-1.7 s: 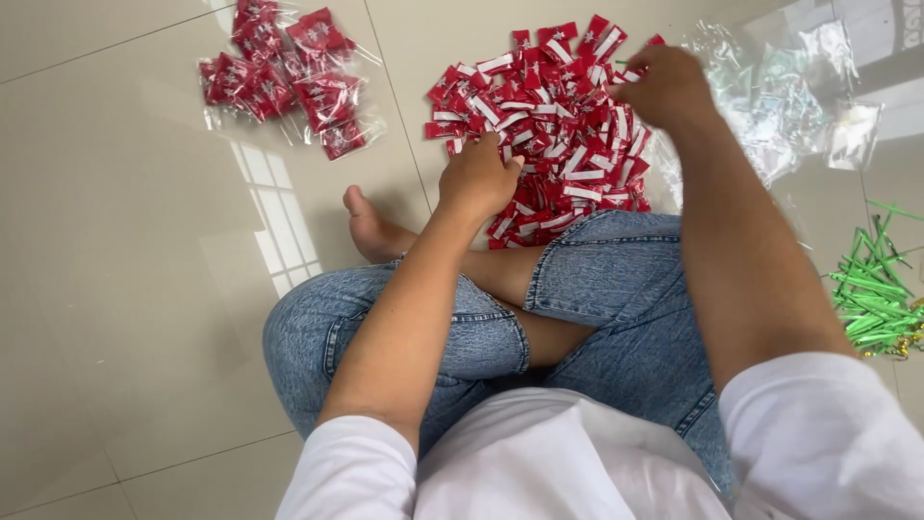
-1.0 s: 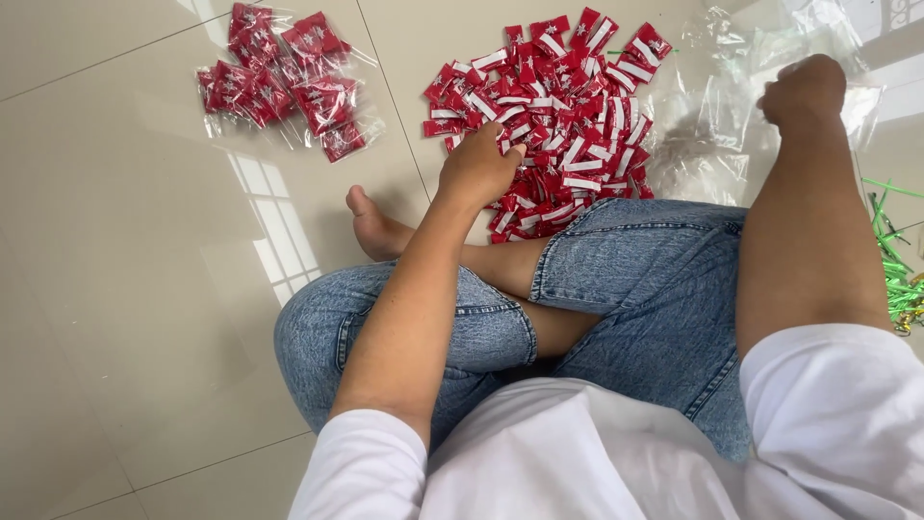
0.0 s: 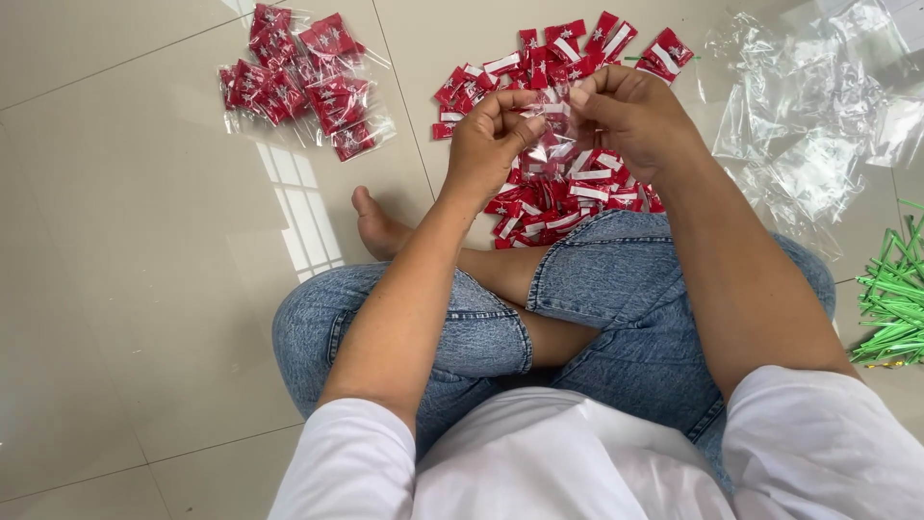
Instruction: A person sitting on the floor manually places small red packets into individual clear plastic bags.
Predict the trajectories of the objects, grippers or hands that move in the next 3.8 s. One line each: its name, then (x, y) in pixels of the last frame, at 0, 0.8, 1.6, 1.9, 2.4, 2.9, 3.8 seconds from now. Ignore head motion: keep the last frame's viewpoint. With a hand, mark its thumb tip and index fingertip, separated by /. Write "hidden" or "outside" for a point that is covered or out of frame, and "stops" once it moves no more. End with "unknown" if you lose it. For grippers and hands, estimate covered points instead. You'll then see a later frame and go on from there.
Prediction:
clear plastic bag: (553, 127) (536, 72) (540, 85) (539, 96) (545, 108) (538, 104) (531, 116)
left hand: (538, 126)/(533, 99) (492, 96)/(499, 91) (501, 118)/(499, 94) (504, 120)/(492, 91) (540, 120)/(541, 92) (524, 123)/(519, 79) (525, 115)/(525, 100)
right hand: (576, 94)/(579, 98) (552, 107)/(556, 111) (587, 82)/(581, 86) (577, 88)/(579, 92) (547, 135)/(549, 135) (557, 118)/(549, 111) (550, 170)/(521, 136)

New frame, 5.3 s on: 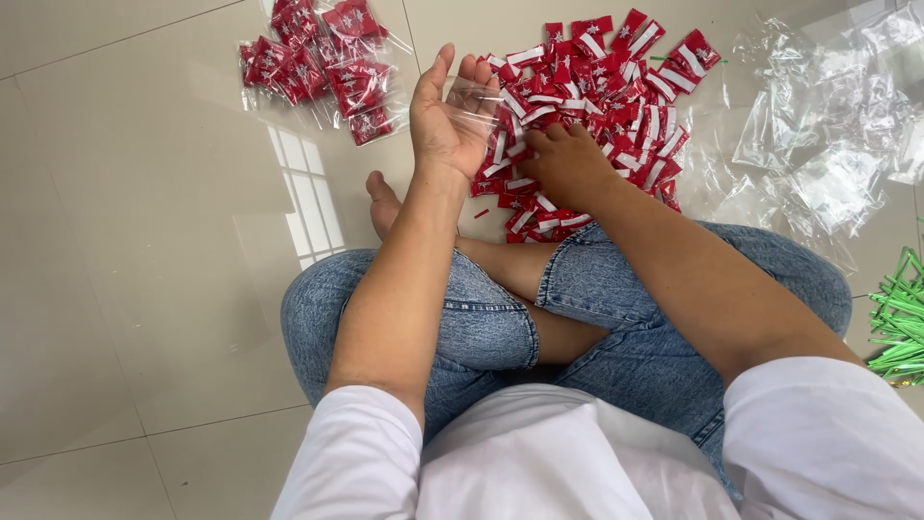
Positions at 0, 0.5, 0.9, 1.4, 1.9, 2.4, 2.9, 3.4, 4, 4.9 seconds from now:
clear plastic bag: (475, 105) (477, 100) (485, 109) (555, 87) (559, 90) (515, 88) (494, 81) (494, 77) (510, 81) (544, 95)
small red packet: hidden (555, 109) (526, 127) (552, 95) (543, 101) (503, 107) (480, 99) (476, 96) (486, 99) (511, 102)
small red packet: hidden hidden hidden hidden hidden hidden hidden (574, 66) (555, 97) (542, 121)
left hand: (436, 66)/(446, 45) (435, 64)/(445, 48) (441, 71)/(456, 51) (507, 79)/(504, 40) (522, 96)/(530, 63) (478, 87)/(475, 69) (457, 84)/(452, 67) (450, 80)/(447, 67) (458, 82)/(459, 66) (522, 101)/(522, 87)
right hand: (543, 175)/(523, 161) (585, 105)/(583, 94) (550, 137)/(555, 132) (586, 92)/(613, 55) (558, 116)/(571, 74) (537, 142)/(542, 108) (563, 165)/(552, 151) (588, 86)/(596, 69) (577, 94)/(581, 87) (557, 117)/(564, 101)

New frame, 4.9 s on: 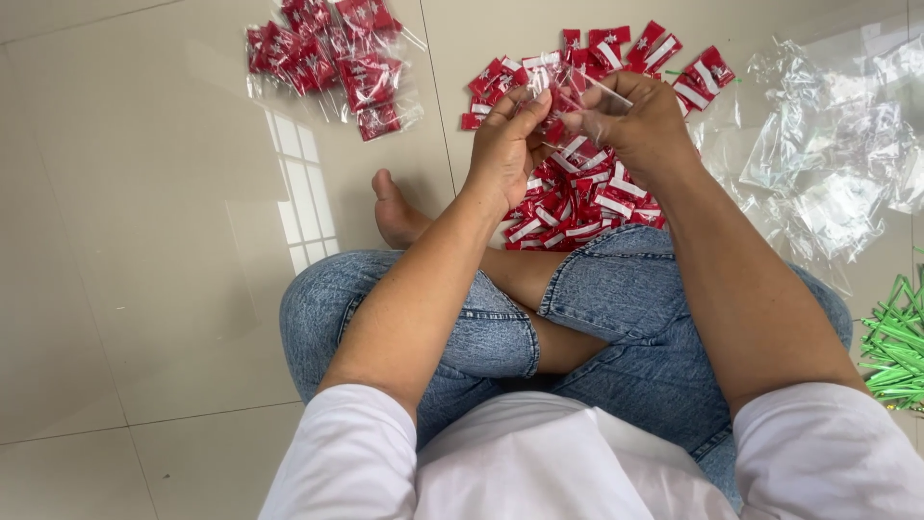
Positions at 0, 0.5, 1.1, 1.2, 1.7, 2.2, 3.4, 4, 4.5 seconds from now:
clear plastic bag: (563, 95) (560, 101) (512, 70) (515, 69) (523, 73) (533, 80) (555, 86) (561, 103) (576, 118)
small red packet: (528, 100) (527, 94) (476, 77) (477, 76) (491, 79) (500, 81) (512, 86) hidden hidden
small red packet: (560, 121) (561, 114) (503, 83) (505, 84) (515, 87) (526, 90) (538, 94) hidden hidden
small red packet: hidden hidden hidden (567, 154) (606, 64) (586, 75) (586, 73) (573, 104) (573, 128)
left hand: (541, 100)/(540, 86) (544, 99)/(543, 92) (486, 72)/(488, 73) (483, 73)/(487, 73) (496, 76)/(498, 71) (508, 79)/(507, 74) (519, 88)/(521, 85) (541, 101)/(542, 106) (558, 114)/(560, 112)
right hand: (576, 118)/(583, 102) (570, 108)/(579, 110) (570, 168)/(562, 154) (574, 157)/(569, 151) (630, 63)/(635, 45) (606, 80)/(610, 76) (609, 82)/(622, 47) (596, 93)/(596, 86) (581, 108)/(588, 109)

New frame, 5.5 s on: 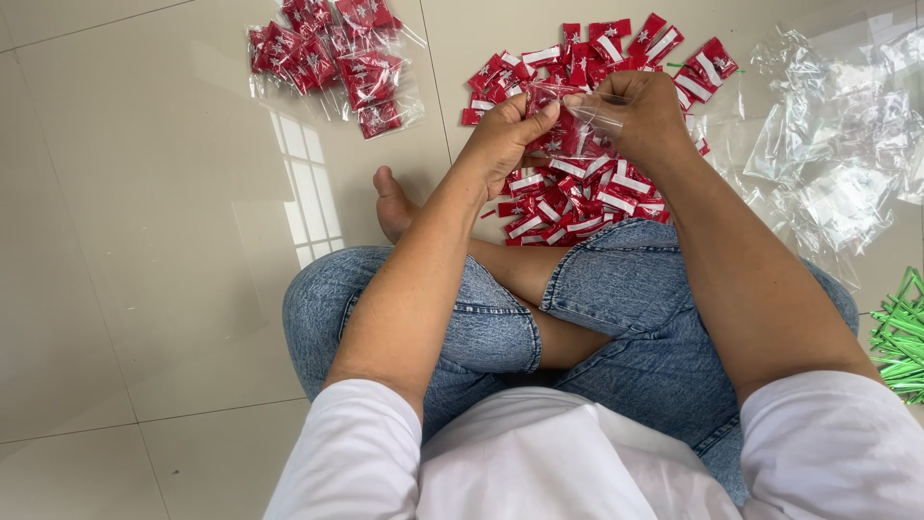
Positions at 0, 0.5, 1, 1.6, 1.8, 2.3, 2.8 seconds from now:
clear plastic bag: (569, 120) (558, 105) (550, 169) (384, 76) stops
small red packet: (566, 131) (565, 110) hidden hidden hidden hidden hidden
left hand: (553, 107)/(558, 111) (535, 93)/(541, 98) (520, 80)/(485, 51) (570, 148)/(555, 123) (564, 166)/(551, 140) (564, 163)/(551, 135) (608, 166)/(613, 129)
right hand: (568, 105)/(587, 113) (614, 71)/(583, 79) (570, 153)/(561, 142) (665, 78)/(677, 55) (758, 107)/(816, 84) (827, 107)/(861, 88) (631, 132)/(632, 120)

